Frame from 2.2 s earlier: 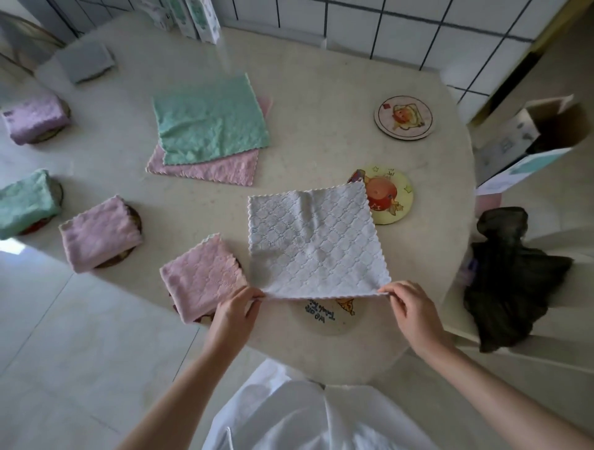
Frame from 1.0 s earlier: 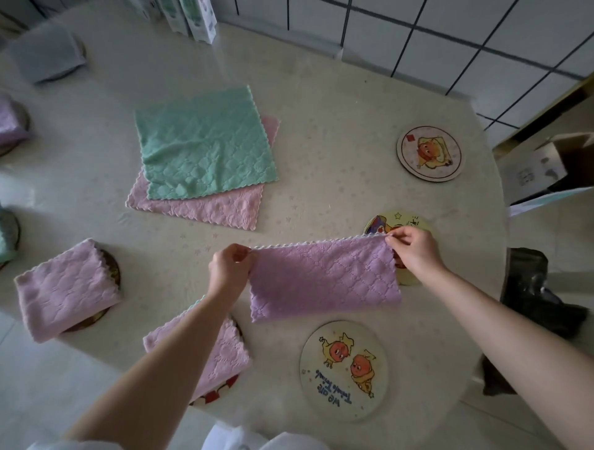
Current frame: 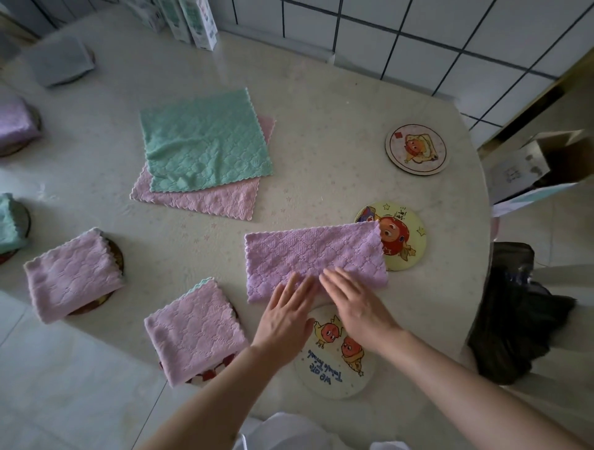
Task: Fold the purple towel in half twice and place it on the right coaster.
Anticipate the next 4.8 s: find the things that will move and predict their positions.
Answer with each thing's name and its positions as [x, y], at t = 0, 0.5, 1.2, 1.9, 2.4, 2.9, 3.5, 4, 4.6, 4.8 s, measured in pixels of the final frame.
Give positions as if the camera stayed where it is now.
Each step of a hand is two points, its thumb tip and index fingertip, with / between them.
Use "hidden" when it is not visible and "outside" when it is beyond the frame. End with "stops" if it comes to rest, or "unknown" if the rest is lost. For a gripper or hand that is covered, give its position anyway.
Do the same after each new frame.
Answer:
purple towel with grey reverse: [316, 260] [315, 258] [315, 259] [311, 296] [307, 318] [299, 292] stops
left hand: [311, 315]/[315, 279] [281, 332]/[269, 299] [268, 316]/[256, 281] [325, 359]/[332, 334] [302, 378]/[315, 353] [277, 311]/[282, 324] [265, 295]/[273, 308] [278, 312]/[278, 282] [256, 289]/[254, 278] [254, 281]/[251, 269]
right hand: [354, 297]/[323, 269] [402, 319]/[370, 285] [386, 290]/[374, 290] [351, 359]/[344, 359] [380, 338]/[330, 328] [332, 292]/[328, 295] [317, 268]/[327, 279] [300, 281]/[307, 265] [329, 288]/[339, 284] [319, 293]/[334, 287]

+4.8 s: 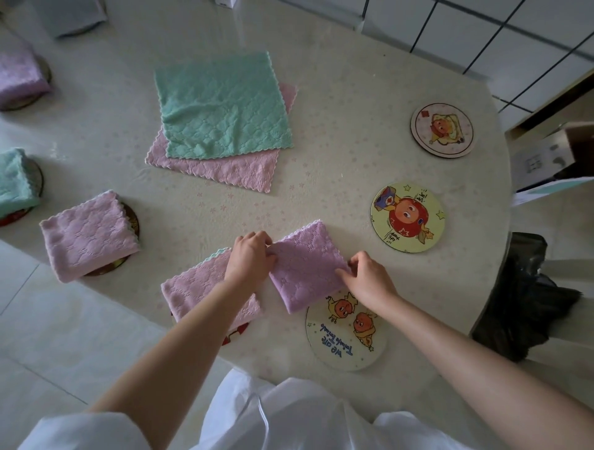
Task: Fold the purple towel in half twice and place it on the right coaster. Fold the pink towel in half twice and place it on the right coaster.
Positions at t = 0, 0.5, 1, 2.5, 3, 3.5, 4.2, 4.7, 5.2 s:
purple towel with grey reverse: [308, 265] [309, 264] [345, 308] [350, 318] stops
pink towel with green reverse: [223, 106] [223, 106] [223, 106] [223, 106] [219, 105] [216, 89] [286, 65] [350, 216] [350, 234]
left hand: [270, 254]/[267, 242] [277, 249]/[273, 246] [311, 290]/[308, 283] [218, 177]/[223, 169] [203, 164]/[208, 147] [183, 132]/[184, 131] [206, 74]/[215, 63] [285, 268]/[294, 255] [286, 274]/[285, 269]
right hand: [335, 270]/[350, 265] [338, 264]/[351, 276] [384, 310]/[387, 317] [307, 173]/[306, 167] [273, 153]/[274, 139] [280, 101]/[278, 101] [367, 41]/[367, 38] [424, 256]/[422, 246] [427, 258]/[428, 255]

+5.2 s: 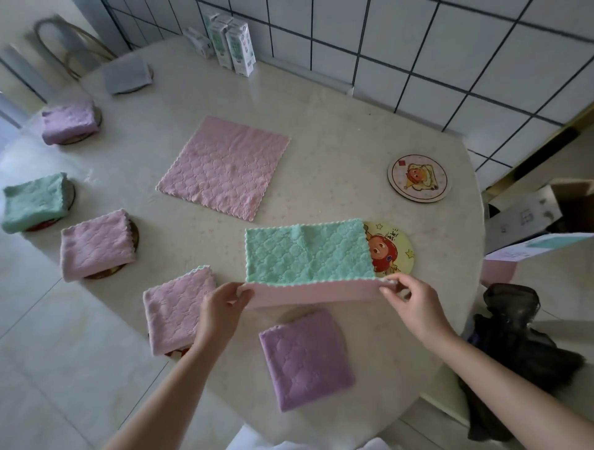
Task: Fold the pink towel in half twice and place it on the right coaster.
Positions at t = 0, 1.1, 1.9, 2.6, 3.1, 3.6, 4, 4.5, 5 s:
pink towel with green reverse: [311, 261] [309, 246] [308, 248] [308, 244] [299, 264] [302, 296] [294, 290] [281, 273] [279, 272]
left hand: [249, 292]/[250, 288] [248, 231]/[245, 236] [306, 308]/[305, 281] [275, 299]/[266, 274] [310, 311]/[312, 279] [300, 330]/[312, 309] [278, 321]/[288, 312] [266, 279]/[272, 294] [273, 289]/[269, 268]
right hand: [381, 289]/[382, 286] [364, 220]/[369, 227] [355, 289]/[336, 276] [378, 276]/[359, 267] [329, 312]/[317, 301] [354, 306]/[317, 295] [338, 296]/[319, 294] [309, 259]/[320, 267] [296, 252]/[311, 257]

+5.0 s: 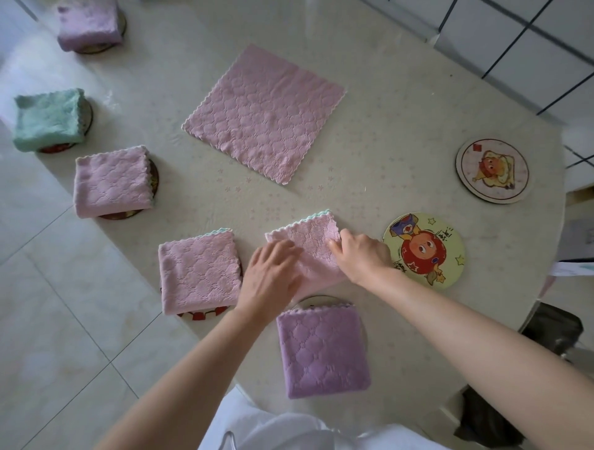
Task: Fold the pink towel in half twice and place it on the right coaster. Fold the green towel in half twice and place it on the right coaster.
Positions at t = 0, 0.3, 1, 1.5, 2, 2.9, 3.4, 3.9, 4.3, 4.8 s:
pink towel with green reverse: [309, 254] [311, 255] [316, 255] [406, 242] [429, 256] [423, 249] stops
green towel with pink reverse: [265, 112] [265, 112] [265, 112] [265, 112] [265, 112] [265, 112] [265, 109] [264, 105] [279, 122] [312, 108]
left hand: [299, 271]/[299, 247] [292, 267]/[289, 236] [281, 244]/[279, 238] [370, 217]/[364, 212] [389, 224]/[385, 220] [256, 193]/[275, 172] [233, 169]/[246, 155] [241, 151]/[240, 154] [227, 161]/[241, 145] [233, 102]/[252, 93]
right hand: [331, 235]/[346, 241] [338, 236]/[349, 241] [344, 256]/[348, 264] [433, 256]/[431, 256] [457, 272]/[457, 278] [356, 208]/[353, 200] [276, 189]/[284, 170] [280, 159]/[282, 159] [305, 152]/[309, 154] [383, 117]/[377, 107]

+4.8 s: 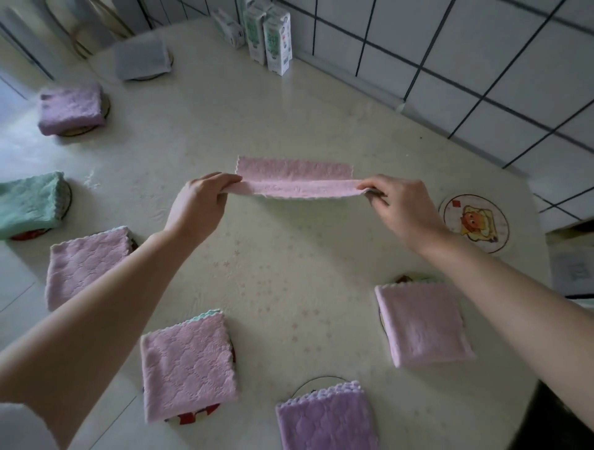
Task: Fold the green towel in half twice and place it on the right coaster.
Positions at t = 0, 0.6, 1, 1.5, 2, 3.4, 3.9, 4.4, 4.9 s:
green towel with pink reverse: [296, 181] [306, 292] [309, 306] [307, 287] [305, 280] [304, 280] [298, 302] [310, 339] [311, 344]
left hand: [218, 187]/[237, 176] [228, 353]/[249, 333] [237, 359]/[246, 351] [241, 279]/[241, 282] [239, 259]/[239, 268] [272, 346]/[255, 314] [307, 362]/[309, 316] [300, 383]/[319, 351] [289, 385]/[303, 361]
right hand: [368, 194]/[360, 185] [406, 354]/[389, 344] [402, 348]/[393, 343] [372, 254]/[368, 254] [366, 247]/[372, 251] [377, 337]/[356, 314] [329, 380]/[316, 373] [368, 346]/[330, 328] [362, 355]/[329, 347]

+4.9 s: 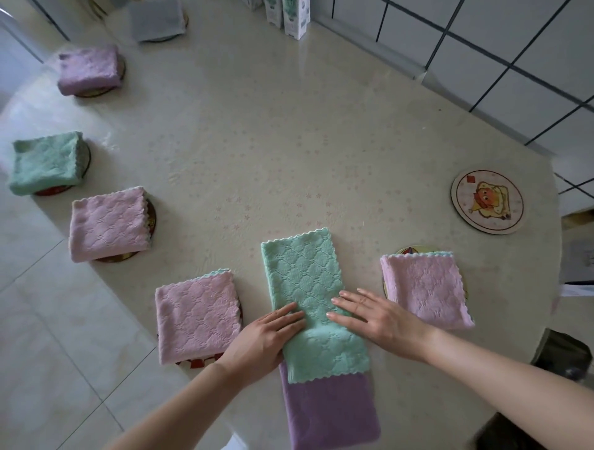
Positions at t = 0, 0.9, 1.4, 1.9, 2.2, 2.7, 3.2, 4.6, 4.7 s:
green towel with pink reverse: [314, 305] [310, 293] [307, 293] [306, 292] [308, 296] [304, 302] [388, 262] [492, 202] [491, 202]
left hand: [291, 340]/[306, 320] [289, 283]/[279, 307] [285, 285]/[275, 309] [294, 309]/[298, 278] [282, 298]/[276, 267] [283, 270]/[285, 266] [391, 223]/[390, 218] [460, 198]/[455, 187] [458, 198]/[453, 188]
right hand: [363, 320]/[331, 309] [334, 282]/[351, 293] [332, 273]/[340, 276] [329, 311]/[325, 276] [338, 327]/[336, 289] [332, 310]/[344, 297] [400, 291]/[405, 286] [528, 191]/[527, 185] [527, 191]/[524, 185]

